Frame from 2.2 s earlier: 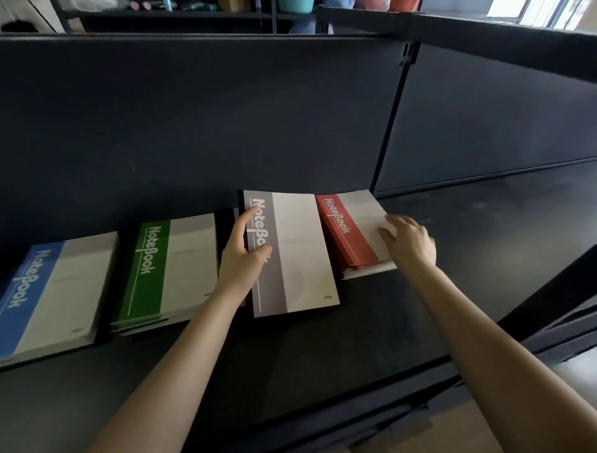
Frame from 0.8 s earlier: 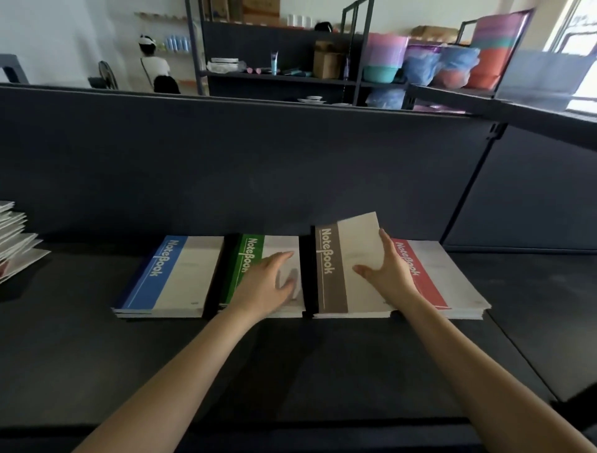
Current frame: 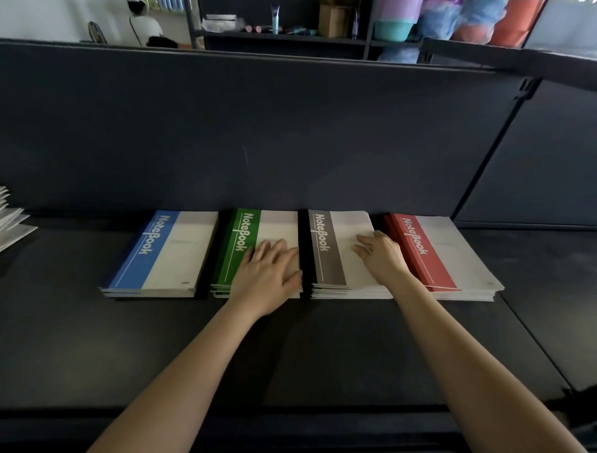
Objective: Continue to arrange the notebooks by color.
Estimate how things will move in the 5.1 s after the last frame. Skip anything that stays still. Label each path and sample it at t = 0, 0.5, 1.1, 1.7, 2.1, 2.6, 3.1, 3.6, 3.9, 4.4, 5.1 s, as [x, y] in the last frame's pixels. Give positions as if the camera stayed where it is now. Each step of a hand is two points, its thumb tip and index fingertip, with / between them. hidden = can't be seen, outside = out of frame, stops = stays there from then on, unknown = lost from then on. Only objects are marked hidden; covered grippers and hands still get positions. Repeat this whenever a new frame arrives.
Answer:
left hand: [300, 268]/[297, 242] [287, 248]/[282, 219] [89, 296]/[75, 258] outside outside outside outside outside outside outside outside
right hand: [353, 242]/[359, 234] [336, 229]/[339, 216] [133, 250]/[137, 235] outside outside outside outside outside outside outside outside

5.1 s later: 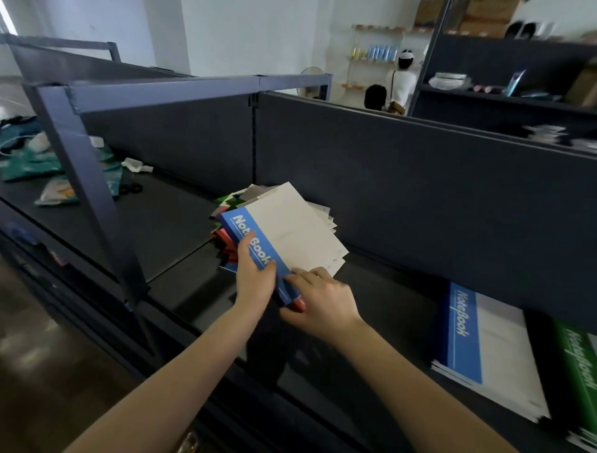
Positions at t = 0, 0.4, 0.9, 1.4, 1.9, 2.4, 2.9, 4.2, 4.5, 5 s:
blue-striped notebook: [285, 238] [281, 247] [291, 272] [373, 285] [473, 319] [503, 320] [472, 335] [407, 311] stops
green-striped notebook: hidden hidden hidden hidden [478, 399] [435, 318] [409, 306] outside outside outside
red-striped notebook: [297, 304] [290, 311] [287, 339] [370, 361] [459, 404] [390, 376] [365, 365] [526, 367] [567, 390] [521, 375]
gray-striped notebook: hidden hidden [286, 210] [385, 220] [485, 252] [426, 247] [401, 235] outside [585, 295] [539, 289]
left hand: [271, 259]/[252, 230] [264, 265]/[245, 236] [273, 281]/[262, 241] [366, 291]/[344, 242] [450, 312]/[435, 271] [384, 293]/[376, 258] [363, 283]/[357, 251] [552, 340]/[536, 297] [552, 344]/[529, 300] [502, 334]/[482, 296]
right hand: [282, 303]/[284, 271] [316, 254]/[332, 238] [307, 287]/[323, 271] [408, 296]/[426, 273] [535, 339]/[547, 331] [566, 343]/[577, 336] [527, 358]/[521, 319] outside outside outside

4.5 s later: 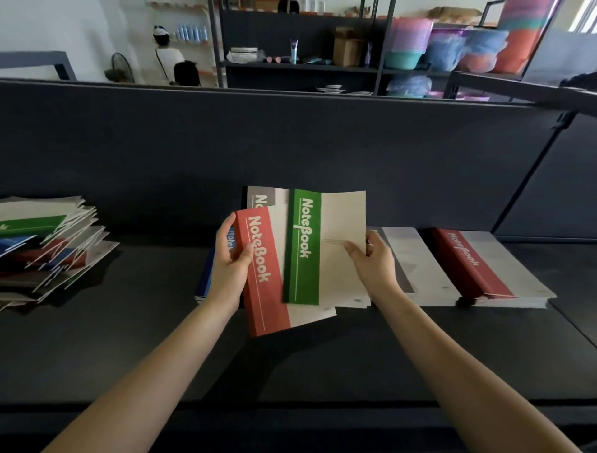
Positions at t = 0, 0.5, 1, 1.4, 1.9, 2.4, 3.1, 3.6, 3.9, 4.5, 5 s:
green-striped notebook: [326, 248] [329, 259] [318, 259] stops
red-striped notebook: [275, 271] [244, 275] [295, 285] [384, 277] [480, 266] [510, 256] [512, 267] [504, 261] stops
gray-striped notebook: [268, 198] [232, 204] [282, 212] [359, 203] [443, 196] [396, 257] [402, 261] stops
left hand: [251, 242]/[232, 216] [209, 250]/[185, 226] [264, 254]/[242, 230] [351, 249]/[323, 224] [422, 254]/[413, 228] [401, 265]/[382, 228] [455, 282]/[432, 262] [455, 279]/[434, 251] [456, 279]/[434, 252] [446, 251]/[433, 232] [322, 246]/[316, 219]
right hand: [349, 241]/[352, 236] [355, 257]/[354, 226] [346, 242]/[342, 238] [394, 267]/[411, 246] [481, 261]/[504, 259] [515, 251]/[531, 245] [531, 258]/[530, 246] [496, 259]/[500, 262] [494, 256]/[500, 253] [489, 247]/[483, 248] [359, 233]/[357, 219]

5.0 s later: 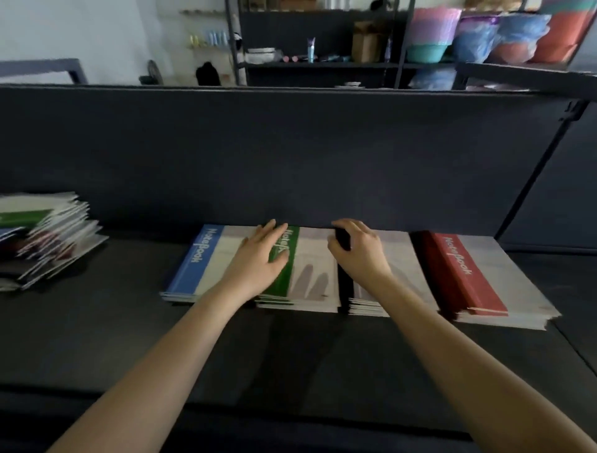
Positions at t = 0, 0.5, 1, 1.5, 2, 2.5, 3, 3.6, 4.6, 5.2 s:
green-striped notebook: [26, 209] [26, 209] [26, 209] [26, 209] [13, 207] [14, 208] [8, 202] outside [66, 262] [207, 229]
blue-striped notebook: hidden hidden hidden hidden hidden hidden hidden outside [33, 196] [164, 224]
green-striped notebook: hidden hidden hidden hidden hidden hidden hidden hidden outside [158, 189]
left hand: [282, 247]/[281, 219] [111, 258]/[108, 230] outside outside outside outside outside outside [32, 264]/[11, 217] [174, 241]/[168, 205]
right hand: [324, 235]/[327, 220] [151, 241]/[159, 216] [39, 243]/[47, 216] outside outside/[0, 210] outside/[8, 208] outside/[5, 206] outside [72, 250]/[108, 228] [224, 231]/[225, 228]

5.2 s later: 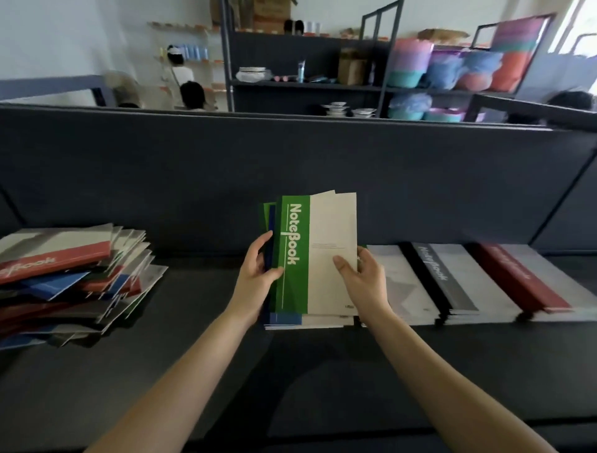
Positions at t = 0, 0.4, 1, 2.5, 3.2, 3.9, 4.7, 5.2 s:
green-striped notebook: [317, 254] [387, 264] [409, 277] [390, 281] [390, 281] [390, 281] hidden hidden
blue-striped notebook: [273, 252] [336, 268] [325, 263] [299, 261] [306, 283] [299, 280] stops
green-striped notebook: [266, 217] [334, 218] [314, 205] [246, 264] [210, 272] [288, 264] [385, 281] [381, 277]
left hand: [284, 269]/[277, 233] [338, 263]/[338, 234] [299, 253]/[295, 233] [245, 268]/[232, 246] [190, 274]/[173, 253] [265, 263]/[255, 241] [341, 291]/[338, 277] [343, 292]/[338, 273]
right hand: [338, 255]/[342, 253] [410, 266]/[411, 254] [431, 271]/[434, 252] [318, 267]/[332, 246] [328, 280]/[336, 251] [304, 269]/[315, 252] [413, 290]/[409, 275] [390, 284]/[399, 281]

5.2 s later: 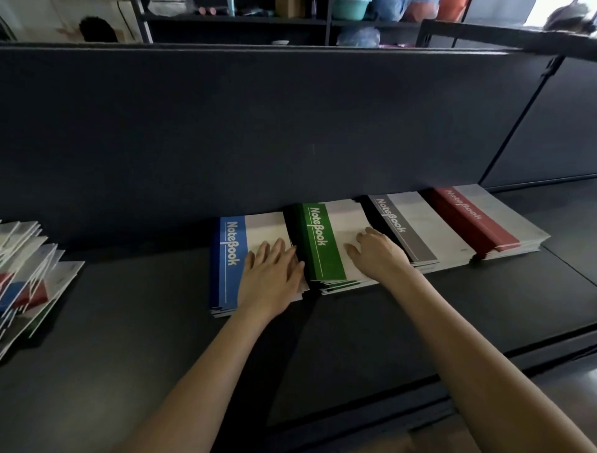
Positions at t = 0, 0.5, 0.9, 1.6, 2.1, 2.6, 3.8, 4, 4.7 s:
left hand: [300, 261]/[293, 240] [301, 261]/[294, 240] [302, 259]/[293, 238] [159, 278]/[167, 260] outside outside outside outside outside
right hand: [349, 244]/[359, 239] [334, 236]/[356, 219] [341, 233]/[350, 227] [224, 234]/[230, 252] [32, 306]/[40, 306] outside outside outside outside/[18, 357]

